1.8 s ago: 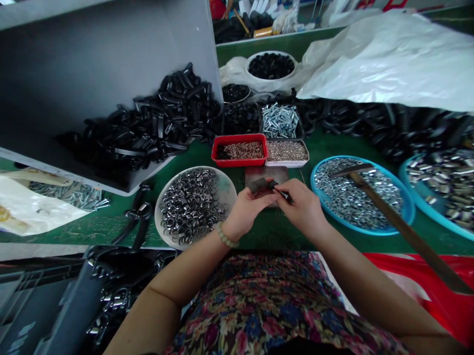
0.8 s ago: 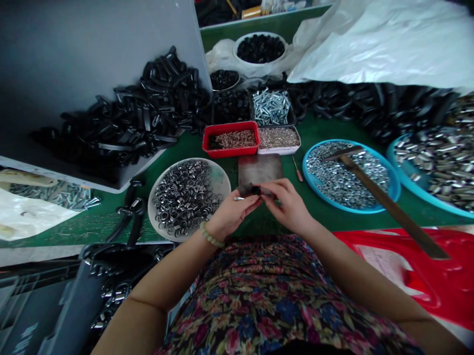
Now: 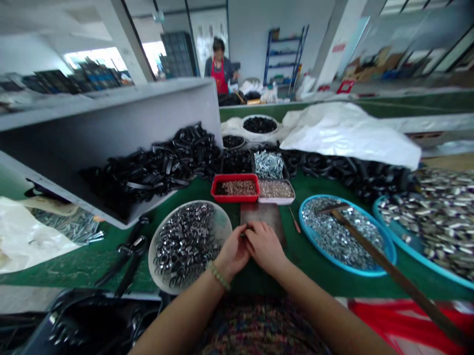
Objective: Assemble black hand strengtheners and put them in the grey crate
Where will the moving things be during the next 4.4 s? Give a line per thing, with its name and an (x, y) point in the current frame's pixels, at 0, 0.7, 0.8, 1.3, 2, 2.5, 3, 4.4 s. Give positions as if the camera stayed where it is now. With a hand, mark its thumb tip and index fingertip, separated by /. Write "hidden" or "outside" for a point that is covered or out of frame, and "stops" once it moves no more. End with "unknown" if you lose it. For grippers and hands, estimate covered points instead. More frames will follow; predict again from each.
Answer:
black knob with bolt: (257, 233) (258, 230) (261, 231) (266, 243) (260, 240) (265, 241) (368, 247) (299, 243)
left hand: (247, 225)/(251, 225) (259, 231)/(258, 225) (263, 234)/(260, 228) (258, 247)/(258, 241) (226, 222)/(227, 219) (262, 232)/(255, 226) (319, 221)/(320, 223) (283, 237)/(289, 233)
right hand: (248, 237)/(245, 236) (264, 235)/(259, 235) (265, 237)/(259, 236) (269, 233)/(267, 240) (262, 239)/(258, 237) (275, 255)/(263, 248) (368, 252)/(368, 245) (301, 249)/(296, 244)

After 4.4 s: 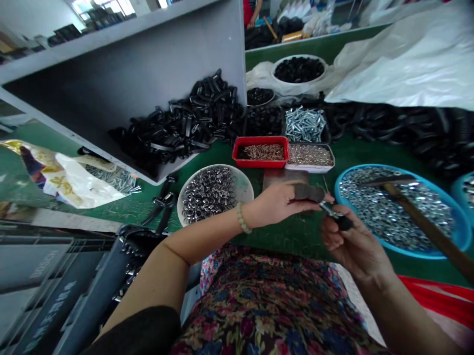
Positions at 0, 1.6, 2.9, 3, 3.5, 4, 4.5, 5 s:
black knob with bolt: (338, 217) (304, 200) (315, 219) (314, 219) (315, 228) (309, 221) (291, 207) (281, 198)
black slotted gripper handle: hidden (177, 153) (290, 202) (290, 203) (294, 211) (288, 206) (278, 185) (283, 191)
left hand: (319, 209)/(326, 205) (197, 162)/(188, 156) (311, 204)/(301, 192) (307, 206)/(299, 194) (314, 233)/(306, 212) (306, 215)/(294, 198) (281, 194)/(285, 183) (279, 200)/(288, 185)
right hand: (340, 224)/(333, 218) (310, 208)/(309, 202) (319, 222)/(314, 217) (320, 227)/(311, 220) (323, 229)/(318, 217) (315, 222)/(311, 214) (281, 157)/(281, 158) (271, 150)/(269, 150)

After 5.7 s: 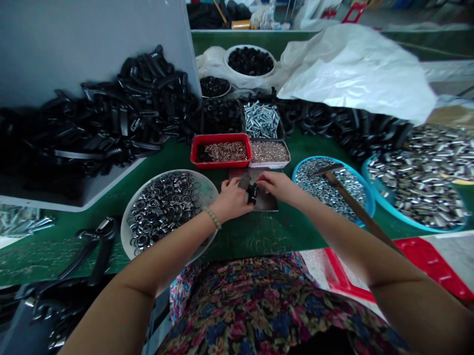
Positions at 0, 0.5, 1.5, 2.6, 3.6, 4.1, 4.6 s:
wooden-handled hammer: (357, 208) (357, 208) (278, 191) (392, 214) (347, 186) stops
black knob with bolt: (252, 200) (252, 202) (252, 199) (267, 189) (264, 187) hidden hidden
black slotted gripper handle: (251, 192) (252, 193) (252, 191) (257, 194) (251, 188) (253, 190) (262, 205)
small metal spring: hidden hidden hidden hidden (265, 185) (255, 169) (259, 172)
left hand: (251, 203)/(252, 183) (251, 202)/(252, 186) (250, 202)/(250, 181) (274, 192)/(256, 174) (267, 194)/(254, 166) (267, 177)/(263, 176) (264, 180)/(256, 187)
right hand: (260, 184)/(258, 186) (295, 182)/(297, 174) (279, 191)/(273, 182) (319, 189)/(317, 182) (272, 185)/(274, 183) (310, 130)/(306, 125) (364, 125)/(349, 124)

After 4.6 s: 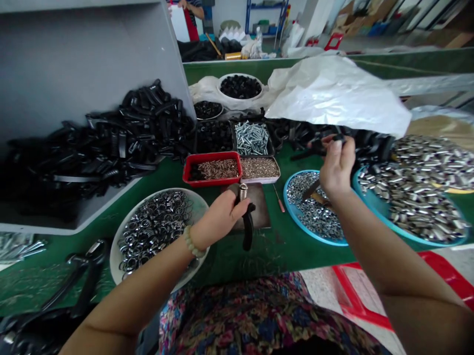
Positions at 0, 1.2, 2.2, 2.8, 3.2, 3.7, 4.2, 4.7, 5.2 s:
wooden-handled hammer: (326, 203) (326, 203) (326, 203) (326, 203) (326, 203) (326, 203) (326, 203) (346, 228) (291, 222)
black slotted gripper handle: (247, 224) (244, 253) (234, 218) (234, 218) (234, 218) (242, 217) stops
black curved gripper handle: (315, 149) (281, 255) (235, 203) (235, 203) (246, 200) stops
small metal spring: (244, 190) (253, 216) (253, 209) stops
left hand: (247, 198)/(241, 205) (257, 221)/(245, 227) (224, 181)/(223, 182) (214, 162)/(216, 149) (238, 203)/(246, 196) (242, 202)/(249, 196) (240, 216)/(243, 209) (237, 222)/(242, 207) (237, 222)/(242, 208)
right hand: (335, 145)/(323, 143) (254, 204)/(261, 223) (227, 167)/(228, 165) (233, 166)/(233, 168) (231, 166)/(230, 166) (235, 159)/(233, 160) (261, 202)/(261, 204) (290, 199)/(291, 187) (280, 210)/(276, 200)

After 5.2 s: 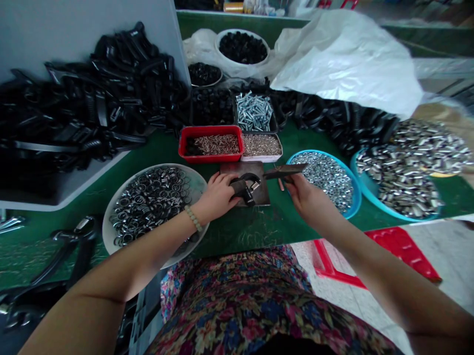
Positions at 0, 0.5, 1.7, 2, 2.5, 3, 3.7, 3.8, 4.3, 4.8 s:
wooden-handled hammer: (304, 196) (283, 191) (336, 197) (349, 199) (349, 199) (349, 199) (349, 199) (349, 199) (316, 191) (294, 181)
black knob with bolt: (250, 201) (251, 201) (233, 178) stops
black curved gripper handle: (247, 177) (244, 178) (254, 195) stops
small metal spring: (255, 185) hidden (253, 173) stops
left hand: (238, 198)/(243, 185) (239, 198)/(241, 178) (260, 133)/(258, 136) (250, 168)/(250, 167) (248, 175)/(249, 176) (248, 179)/(244, 180) (245, 194)/(247, 187) (245, 195)/(247, 188) (246, 196)/(244, 192) (244, 195)/(242, 196)
right hand: (286, 186)/(281, 177) (273, 185)/(269, 178) (267, 137)/(263, 137) (270, 161)/(264, 160) (258, 169)/(256, 170) (257, 170)/(256, 170) (270, 172)/(263, 166) (288, 175)/(283, 169) (309, 191)/(306, 179) (287, 186)/(282, 171)

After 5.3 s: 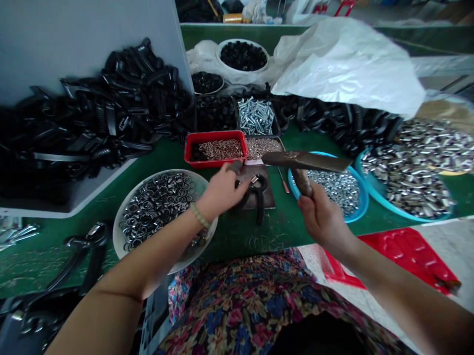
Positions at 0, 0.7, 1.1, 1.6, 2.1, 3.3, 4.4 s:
wooden-handled hammer: (309, 195) (342, 196) (349, 207) (349, 207) (349, 207) (349, 207) (342, 199)
small awl: (284, 182) (284, 182) (282, 178) (277, 205) (271, 184) (279, 182) (277, 189)
left hand: (247, 177)/(241, 165) (261, 140)/(257, 143) (259, 140)/(257, 143) (249, 188)/(251, 185) (245, 198)/(249, 190) (255, 187)/(251, 186) (250, 199)/(257, 194)
right hand: (290, 195)/(284, 178) (329, 190)/(334, 177) (286, 185)/(282, 184) (284, 199)/(284, 202) (271, 180)/(270, 181) (275, 194)/(266, 186) (327, 195)/(332, 184)

